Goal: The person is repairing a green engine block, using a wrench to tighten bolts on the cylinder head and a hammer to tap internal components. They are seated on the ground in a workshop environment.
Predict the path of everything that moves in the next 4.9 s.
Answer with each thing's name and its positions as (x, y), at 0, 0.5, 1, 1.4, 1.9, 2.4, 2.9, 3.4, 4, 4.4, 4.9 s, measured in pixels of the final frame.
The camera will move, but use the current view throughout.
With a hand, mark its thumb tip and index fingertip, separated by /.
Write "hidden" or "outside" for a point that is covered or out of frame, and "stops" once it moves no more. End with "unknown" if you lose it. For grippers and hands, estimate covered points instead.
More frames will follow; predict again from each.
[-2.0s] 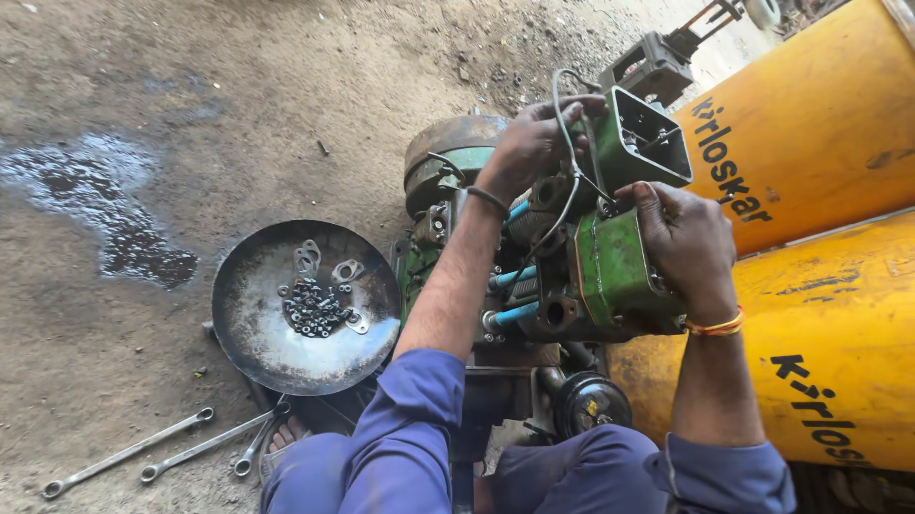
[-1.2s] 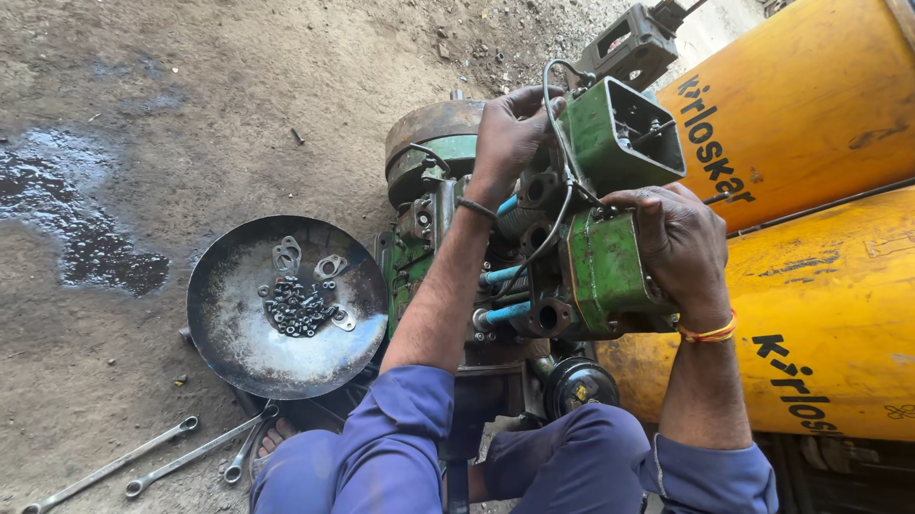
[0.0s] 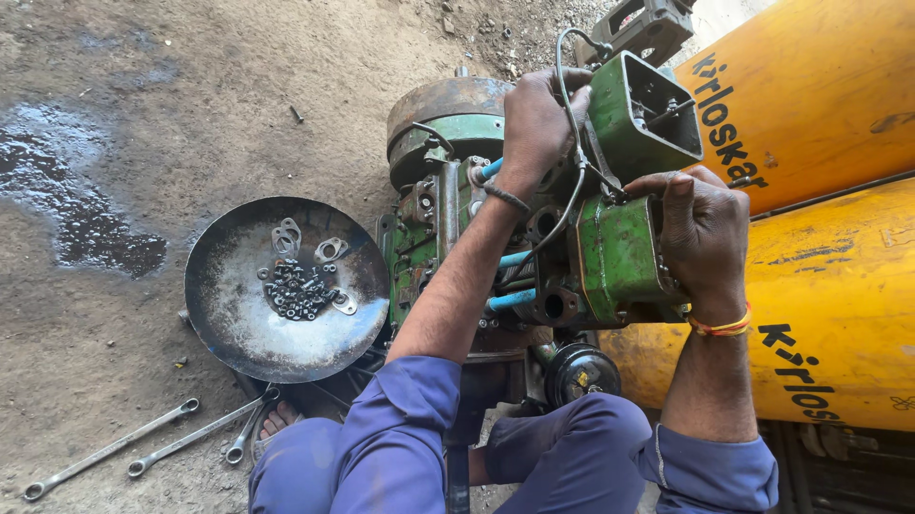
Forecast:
short steel spanner: (595, 147) (610, 137) (602, 134) (612, 133) (620, 135) (621, 137) (627, 132) stops
bent metal fuel pipe: (582, 161) (582, 161) (574, 167) (593, 205) (607, 210) (609, 209) (608, 205) (609, 203) (609, 204) (612, 203) (608, 210)
left hand: (585, 90)/(588, 76) (610, 79)/(626, 64) (607, 82)/(601, 83) (609, 65)/(609, 53) (629, 58)/(626, 28) (635, 56)/(630, 26) (642, 58)/(629, 41) (636, 47)/(631, 31) (642, 48)/(634, 41) (651, 45)/(632, 45) (644, 41)/(630, 49)
right hand: (675, 165)/(634, 182) (655, 158)/(630, 171) (624, 193)/(619, 178) (652, 231)/(643, 216) (666, 194)/(642, 208) (670, 192)/(645, 202) stops

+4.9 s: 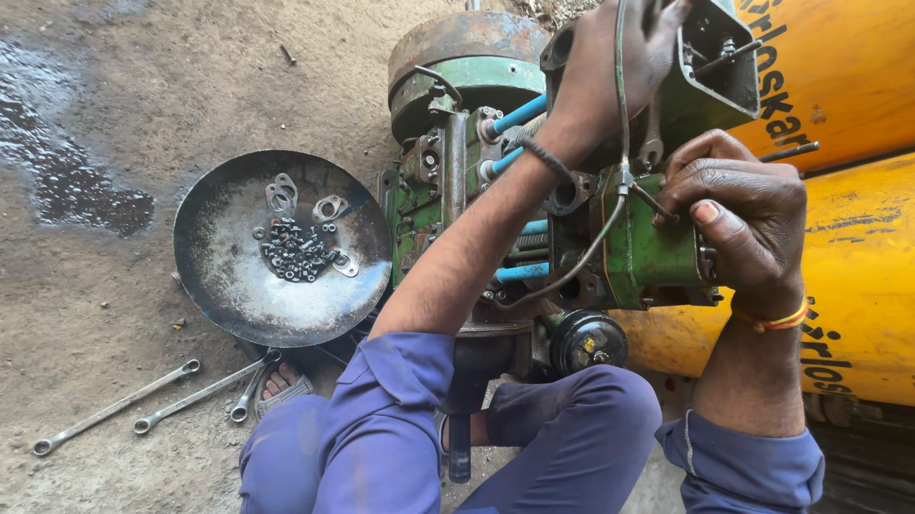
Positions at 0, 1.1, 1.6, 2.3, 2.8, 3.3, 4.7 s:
short steel spanner: (655, 114) (651, 119) (657, 117) (654, 112) (652, 112) (651, 119) (631, 132)
bent metal fuel pipe: (625, 183) (628, 183) (628, 183) (628, 185) (627, 187) (627, 192) (606, 171)
left hand: (686, 2)/(667, 9) (676, 8)/(660, 12) (687, 14)/(684, 7) (700, 19)/(681, 46) (708, 21)/(682, 51) (693, 25)/(677, 51) (690, 42)/(670, 61)
right hand: (692, 208)/(669, 210) (697, 209)/(671, 205) (698, 211)/(671, 210) (694, 207)/(673, 212) (686, 209)/(665, 211) (681, 215)/(669, 213) (622, 219)/(636, 226)

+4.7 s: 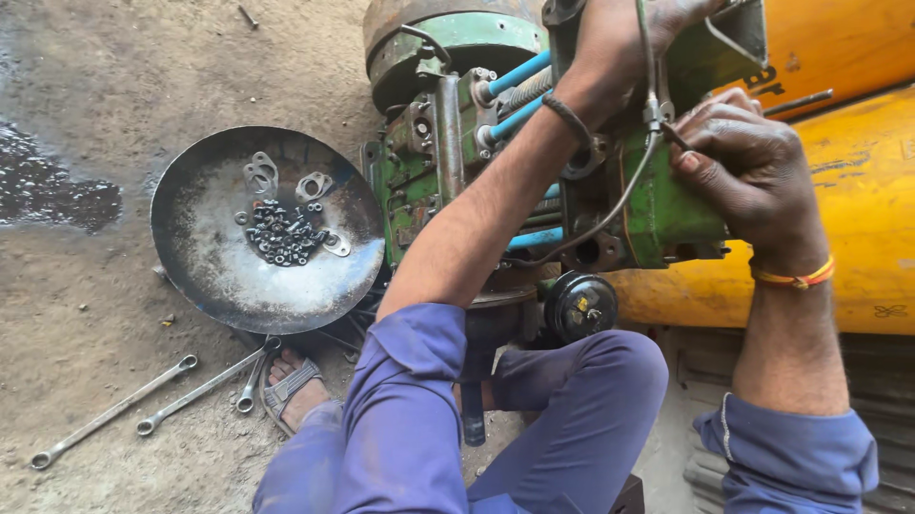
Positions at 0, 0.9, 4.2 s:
short steel spanner: (662, 79) (666, 51) hidden
left hand: outside/(702, 4) outside (354, 344)/(360, 326)
right hand: (671, 163)/(680, 169) (671, 153)/(676, 160) (663, 157)/(653, 167)

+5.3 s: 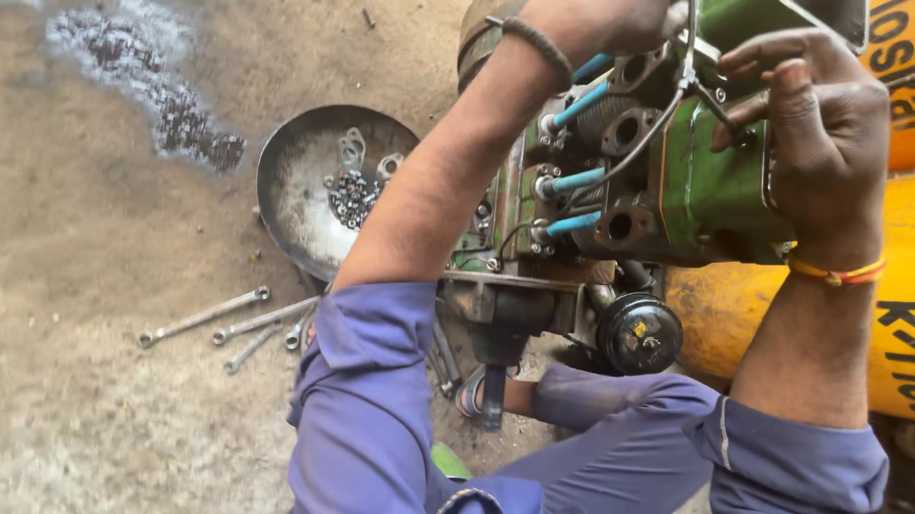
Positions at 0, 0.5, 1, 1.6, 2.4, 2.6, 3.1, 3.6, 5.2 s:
long combination wrench: (686, 39) (653, 5) (644, 6) (618, 37) outside outside outside outside hidden
bent metal fuel pipe: (688, 77) (673, 73) (665, 71) (661, 38) (701, 41) (701, 41) (701, 41) (708, 106) (720, 117)
left hand: (688, 3)/(669, 14) (659, 5)/outside (694, 41)/(659, 31) outside/(552, 11) outside outside outside outside unknown
right hand: (781, 57)/(725, 115) (749, 70)/(718, 99) (692, 76)/(697, 69) (665, 95)/(699, 86) (685, 103)/(725, 88) (699, 105)/(733, 84) (749, 112)/(775, 90) (734, 156)/(762, 150) (753, 170)/(779, 161)

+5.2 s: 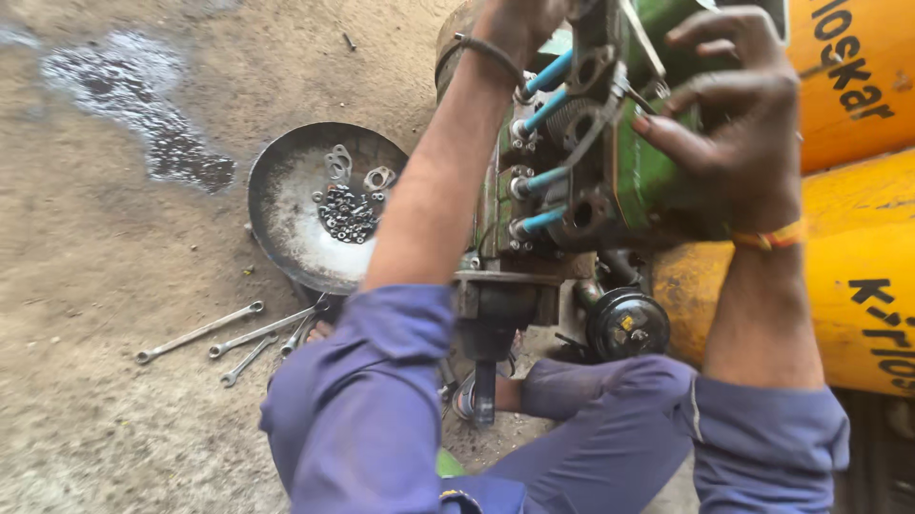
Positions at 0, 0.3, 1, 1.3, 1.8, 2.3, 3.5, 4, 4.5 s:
long combination wrench: hidden hidden (674, 181) (682, 190) (668, 168) (661, 176) (629, 20) (660, 4) (663, 12)
bent metal fuel pipe: (619, 86) (611, 99) (670, 138) (685, 175) (726, 182) (711, 161) (671, 164) (683, 149) (637, 107)
right hand: (647, 125)/(667, 117) (647, 154)/(666, 139) (696, 190)/(712, 182) (724, 227)/(744, 221) (755, 235)/(774, 223) (743, 214)/(764, 209) (784, 207)/(737, 200) (766, 214)/(747, 188) (683, 138)/(669, 138)

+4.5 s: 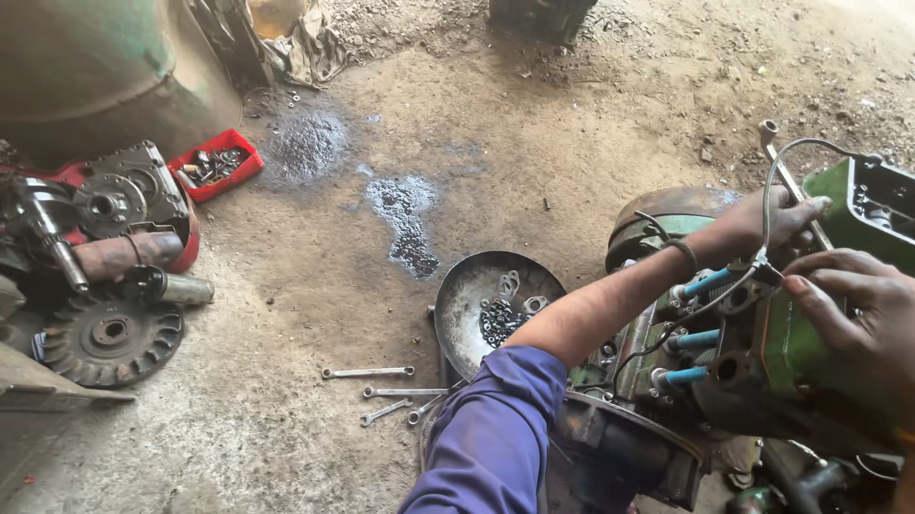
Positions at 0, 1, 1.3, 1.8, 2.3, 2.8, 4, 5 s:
long combination wrench: (801, 200) (776, 194) (775, 198) (781, 198) (823, 187) (786, 194) (776, 200) (741, 241)
bent metal fuel pipe: (761, 261) (752, 245) (752, 245) (757, 244) (760, 245) (760, 246) (761, 246) (750, 266)
left hand: (843, 194)/(821, 232) (812, 182)/(805, 221) (817, 189)/(805, 227) (834, 196)/(811, 223) (863, 209)/(852, 176) (824, 210)/(797, 203) (822, 210)/(825, 207) (766, 240)/(774, 249)
right hand: (800, 289)/(792, 291) (774, 281)/(802, 288) (774, 272)/(798, 281) (772, 274)/(800, 280) (770, 276)/(800, 285) (768, 282)/(807, 284) (775, 281)/(815, 295) (770, 304)/(785, 308)

